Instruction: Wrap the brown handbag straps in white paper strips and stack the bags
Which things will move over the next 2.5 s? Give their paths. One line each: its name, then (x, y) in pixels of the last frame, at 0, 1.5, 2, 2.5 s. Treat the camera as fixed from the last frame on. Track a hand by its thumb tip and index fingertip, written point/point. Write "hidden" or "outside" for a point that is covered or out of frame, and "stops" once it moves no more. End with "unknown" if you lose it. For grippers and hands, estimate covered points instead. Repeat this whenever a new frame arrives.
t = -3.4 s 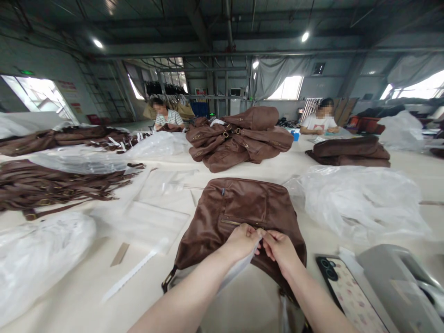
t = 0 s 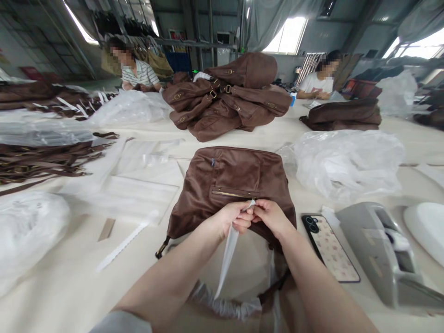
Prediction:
white paper strip: (230, 248) (255, 208) (239, 263) (238, 253)
left hand: (252, 204)/(248, 212) (254, 218)/(258, 213) unknown
right hand: (250, 208)/(248, 210) (260, 202)/(262, 213) (256, 203)/(258, 214) (254, 204)/(261, 215)

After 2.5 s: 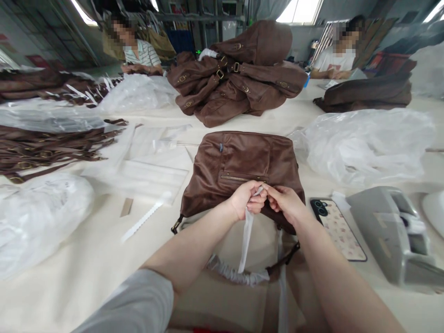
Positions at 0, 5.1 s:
brown leather handbag: (194, 74) (209, 89)
left hand: (263, 185)/(261, 195) (211, 97)/(203, 83)

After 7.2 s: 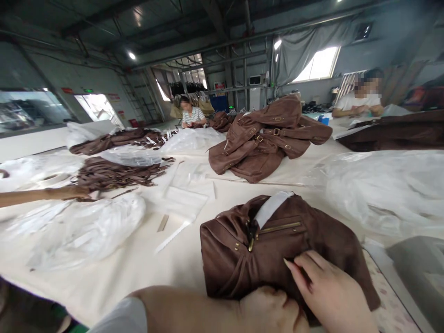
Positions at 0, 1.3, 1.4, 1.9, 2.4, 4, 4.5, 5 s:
brown leather handbag: (277, 250) (279, 236) (277, 239) (281, 235) (275, 237) (254, 233) stops
white paper strip: hidden hidden hidden hidden hidden hidden (279, 196) (210, 228)
right hand: (291, 263)/(293, 261) (285, 252)/(283, 229) (286, 251)/(285, 230) (361, 238)/(347, 227) (359, 237)/(354, 233) (382, 192)/(405, 211) (293, 207)/(297, 213) (224, 224)/(234, 234)

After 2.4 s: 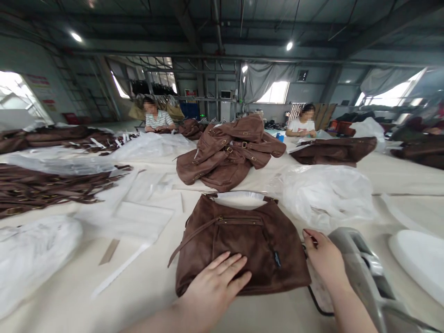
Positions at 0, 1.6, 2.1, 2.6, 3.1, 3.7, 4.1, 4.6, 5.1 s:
brown leather handbag: (239, 248) (220, 248) (220, 248) (220, 248) (235, 256) (234, 250) (231, 252) (217, 247) (177, 201)
white paper strip: hidden hidden (243, 207) (171, 250) (136, 296) (137, 276) (127, 260) (100, 253) (99, 257)
left hand: (228, 289)/(248, 276) (219, 274)/(243, 267) (209, 261)/(221, 245) (169, 211)/(174, 222) (184, 239)/(180, 251) (177, 224)/(174, 237) (153, 205)/(155, 218) (111, 194)/(122, 205) (114, 196)/(129, 203)
right hand: (303, 234)/(300, 232) (314, 197)/(327, 210) (254, 217)/(258, 221) (188, 243)/(199, 252) (199, 222)/(202, 243) (190, 235)/(194, 248) (229, 237)/(236, 218) (212, 201)/(217, 206) (202, 194)/(186, 203)

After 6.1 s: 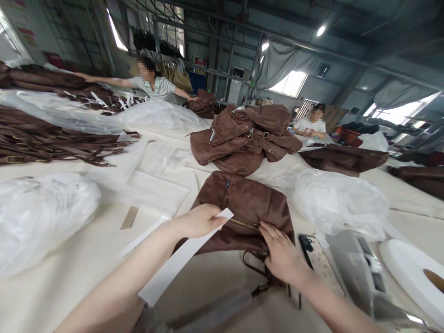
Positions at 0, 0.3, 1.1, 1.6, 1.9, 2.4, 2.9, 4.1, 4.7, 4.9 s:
brown leather handbag: (243, 213) (243, 210) (256, 218) (253, 218) (251, 217) (253, 216) (261, 218) (252, 212) stops
white paper strip: (182, 259) (198, 260) (229, 281) (224, 281) (225, 283) (227, 283) (218, 297) (232, 269) (236, 255) (233, 260)
left hand: (230, 221)/(221, 230) (240, 228)/(231, 240) (262, 266)/(246, 268) (260, 270)/(243, 267) (260, 277)/(243, 268) (261, 254)/(243, 260) (271, 252)/(258, 269) (269, 232)/(255, 244) (265, 227)/(258, 237) (265, 227)/(255, 236)
right hand: (273, 262)/(258, 231) (270, 241)/(270, 236) (295, 233)/(289, 242) (287, 235)/(281, 244) (281, 234)/(274, 243) (282, 232)/(263, 234) (276, 241)/(264, 259) (267, 244)/(262, 227) stops

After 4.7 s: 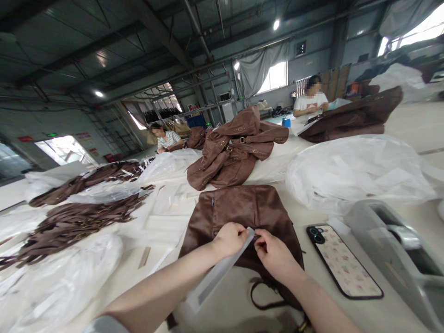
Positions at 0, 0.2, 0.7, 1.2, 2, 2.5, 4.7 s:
brown leather handbag: (239, 216) (238, 215) (236, 217) (226, 218) (222, 219) stops
white paper strip: (222, 268) (221, 274) (228, 280) (225, 284) (218, 311) (212, 293) (219, 287)
left hand: (249, 230)/(248, 243) (250, 230)/(245, 243) (248, 231)/(249, 239) (244, 237)/(244, 249) (244, 244)/(246, 243) (237, 242)/(244, 241) (242, 240)/(245, 251)
right hand: (259, 245)/(253, 234) (259, 245)/(254, 233) (258, 240)/(255, 236) (254, 247)/(250, 250) (250, 239)/(249, 245) (249, 240)/(244, 243) outside

